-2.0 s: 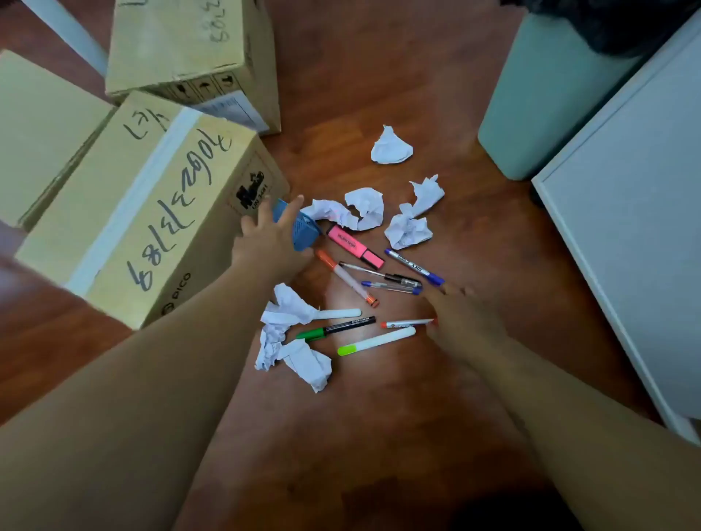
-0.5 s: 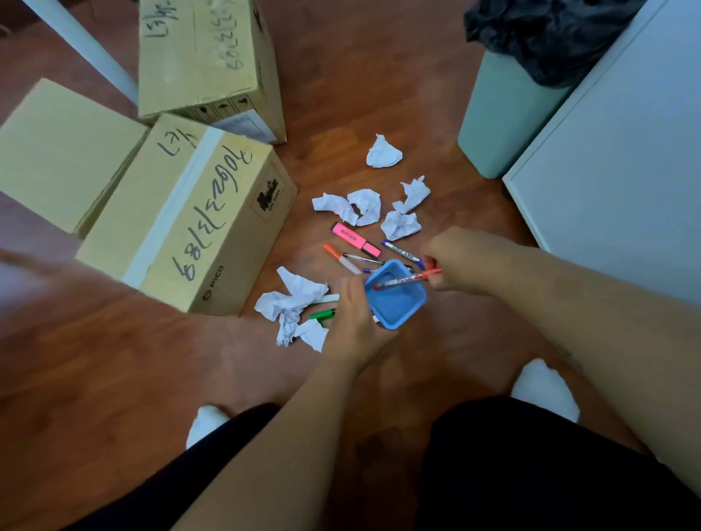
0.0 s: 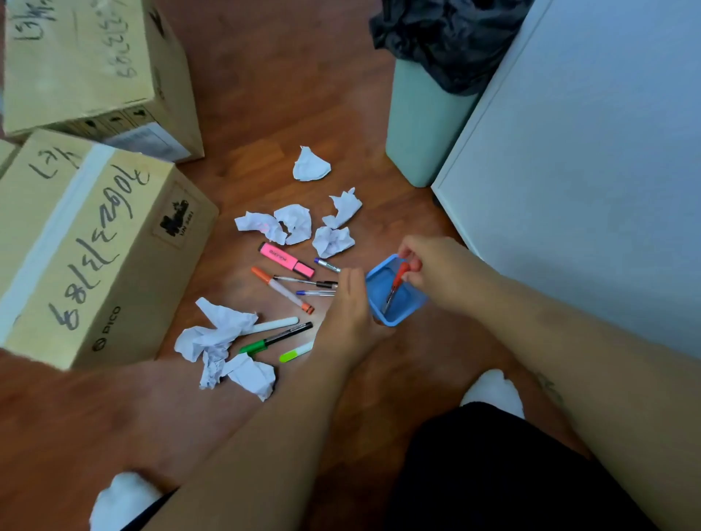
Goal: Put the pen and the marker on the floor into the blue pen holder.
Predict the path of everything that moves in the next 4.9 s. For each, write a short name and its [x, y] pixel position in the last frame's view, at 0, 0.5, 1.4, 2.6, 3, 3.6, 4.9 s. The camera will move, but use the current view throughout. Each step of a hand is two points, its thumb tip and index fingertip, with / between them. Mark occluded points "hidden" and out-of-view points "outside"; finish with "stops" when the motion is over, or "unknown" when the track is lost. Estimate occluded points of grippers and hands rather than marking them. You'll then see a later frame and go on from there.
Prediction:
blue mesh pen holder: [392, 291] [393, 245] stops
red pen: [395, 286] [397, 239] stops
blue ballpoint pen: [314, 293] [314, 293] [314, 293] [418, 238] [419, 244] stops
white highlighter with lime cap: [297, 351] [297, 351] [297, 351] [356, 221] [393, 235] stops
black marker with green cap: [275, 338] [275, 338] [275, 338] [275, 338] [275, 338] [275, 338] [293, 300]
clear pen with black cap: [306, 281] [306, 281] [306, 281] [306, 281] [306, 281] [306, 281] [328, 280]
left hand: [400, 318]/[371, 286] [406, 270]/[377, 235] [320, 350]/[321, 335] [361, 225]/[350, 219] [391, 228]/[385, 222] [310, 283]/[306, 275] [294, 306]/[294, 300]
right hand: [403, 274]/[400, 259] [421, 237]/[415, 235] [363, 303]/[349, 286] [432, 235]/[431, 237] [418, 236]/[422, 236] [353, 267]/[353, 268] [363, 289]/[356, 280]

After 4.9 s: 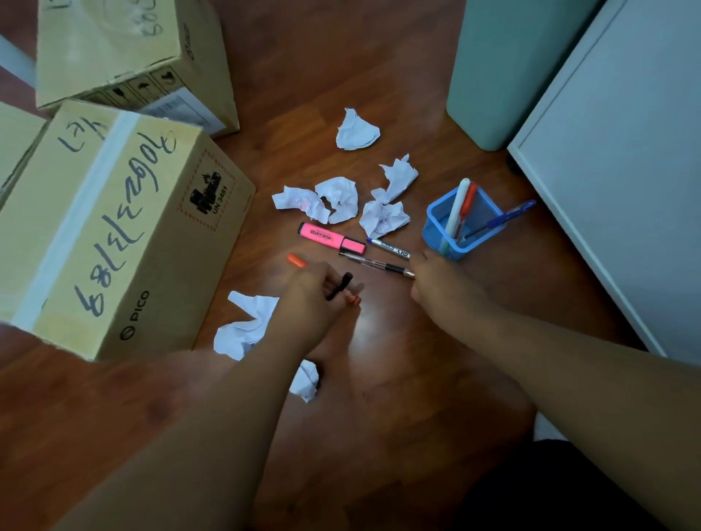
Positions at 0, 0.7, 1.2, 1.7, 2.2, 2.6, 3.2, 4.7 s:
black marker with green cap: [338, 287] [423, 189] [461, 184] [473, 180] stops
clear pen with black cap: [378, 264] [492, 197] [499, 213] [493, 199] stops
white marker: [328, 309] [328, 309] [328, 309] [328, 309] [328, 309] [331, 302] [347, 276] [456, 199]
whiteboard marker with blue cap: [390, 249] [390, 249] [390, 249] [390, 249] [390, 245] [388, 250] [387, 239] [475, 209]
left hand: [340, 294]/[340, 287] [425, 169]/[416, 169] [475, 165]/[466, 156] [380, 214]/[373, 207] [319, 295]/[317, 289] [327, 301]/[325, 297] [353, 269]/[347, 268] [346, 240]/[343, 232]
right hand: [422, 274]/[413, 264] [541, 178]/[536, 183] [524, 186]/[521, 199] [432, 198]/[433, 202] [411, 273]/[400, 262] [422, 268]/[413, 251] [396, 242]/[402, 246] [397, 223]/[396, 225]

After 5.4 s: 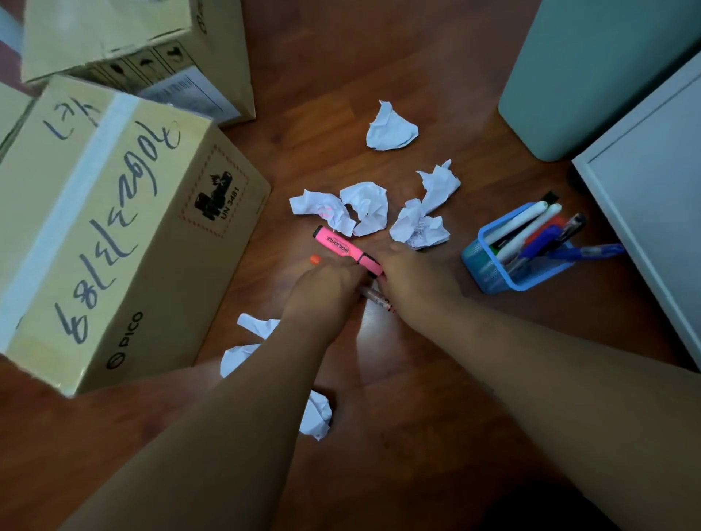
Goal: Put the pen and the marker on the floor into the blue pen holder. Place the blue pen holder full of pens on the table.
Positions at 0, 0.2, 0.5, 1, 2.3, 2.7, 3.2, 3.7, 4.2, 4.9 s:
blue mesh pen holder: [515, 252] [515, 252] [515, 252] [515, 252] [515, 252] [512, 255] [522, 249] [512, 249] [517, 249] [474, 192]
blue ballpoint pen: [584, 253] [584, 253] [584, 253] [584, 253] hidden [621, 253] [627, 234] [621, 222] stops
orange marker: [356, 285] [350, 291] [352, 301] [355, 220] [517, 214] [515, 226] stops
pink highlighter: [348, 251] [347, 250] [357, 259] [395, 229] [553, 266] stops
left hand: [353, 289]/[372, 277] [345, 297]/[360, 291] [341, 295]/[354, 287] [351, 249]/[347, 242] [539, 244]/[524, 210] [546, 309]/[494, 221] [545, 289]/[504, 219] [541, 289]/[499, 219] [544, 294]/[506, 226] [446, 244]/[464, 148]
right hand: [367, 279]/[362, 253] [370, 268]/[361, 249] [388, 276]/[389, 246] [414, 222]/[414, 211] [636, 236]/[622, 223] [598, 241]/[592, 218] [597, 238]/[591, 187] [532, 292]/[550, 229] [497, 298]/[538, 225] [490, 259]/[496, 128]

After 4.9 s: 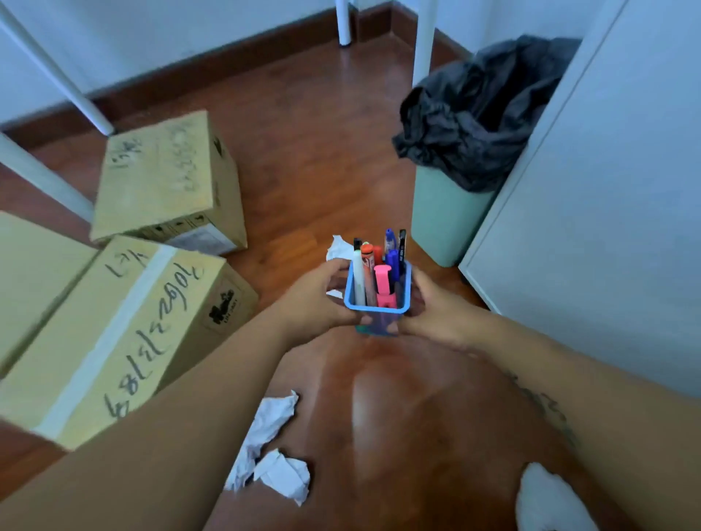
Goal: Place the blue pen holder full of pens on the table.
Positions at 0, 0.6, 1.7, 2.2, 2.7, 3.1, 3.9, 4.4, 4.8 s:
blue mesh pen holder: [378, 296] hidden hidden outside outside outside outside stops

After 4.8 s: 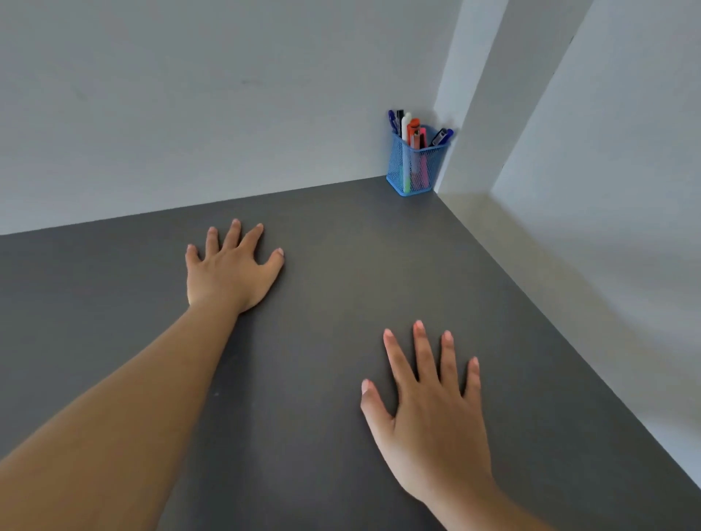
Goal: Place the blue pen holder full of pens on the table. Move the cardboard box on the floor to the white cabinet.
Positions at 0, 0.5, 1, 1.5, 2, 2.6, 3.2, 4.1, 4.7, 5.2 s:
left hand: [280, 250]/[258, 225] [279, 318]/[257, 278] outside/[193, 460] outside unknown
right hand: [368, 390]/[389, 343] [374, 373]/[391, 324] [379, 499]/[397, 423] outside outside outside outside outside unknown

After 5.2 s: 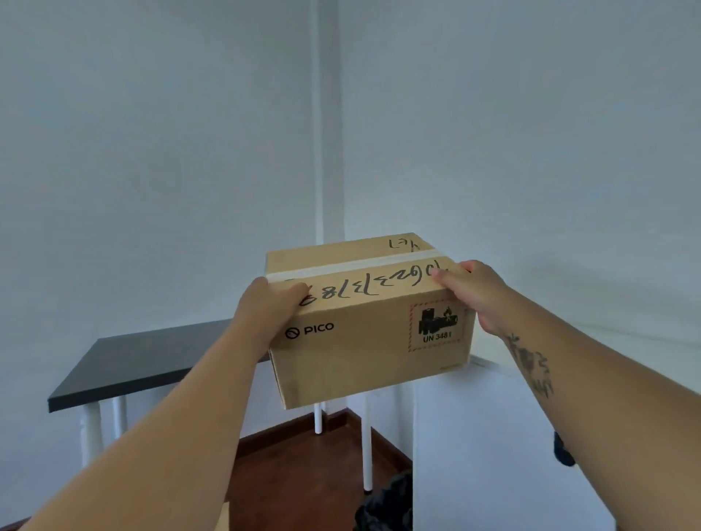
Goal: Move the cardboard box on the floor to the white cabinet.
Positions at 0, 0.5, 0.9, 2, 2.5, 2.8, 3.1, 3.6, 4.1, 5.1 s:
cardboard box with white tape: [370, 317] [532, 331] [562, 323] [545, 312] [536, 309] [539, 309] [528, 305] [528, 305] hidden hidden
left hand: [302, 284]/[288, 289] [474, 261]/[450, 275] [542, 264]/[503, 259] [585, 270]/[558, 266] [570, 269]/[545, 264] [567, 270]/[529, 252] [504, 276]/[471, 254] [292, 411]/[267, 371] outside outside
right hand: [433, 267]/[447, 269] [607, 266]/[612, 284] [626, 264]/[607, 287] [626, 264]/[625, 257] [599, 260]/[590, 259] [595, 262]/[595, 251] [551, 247]/[551, 225] [364, 364]/[361, 333] [247, 523]/[247, 484] outside

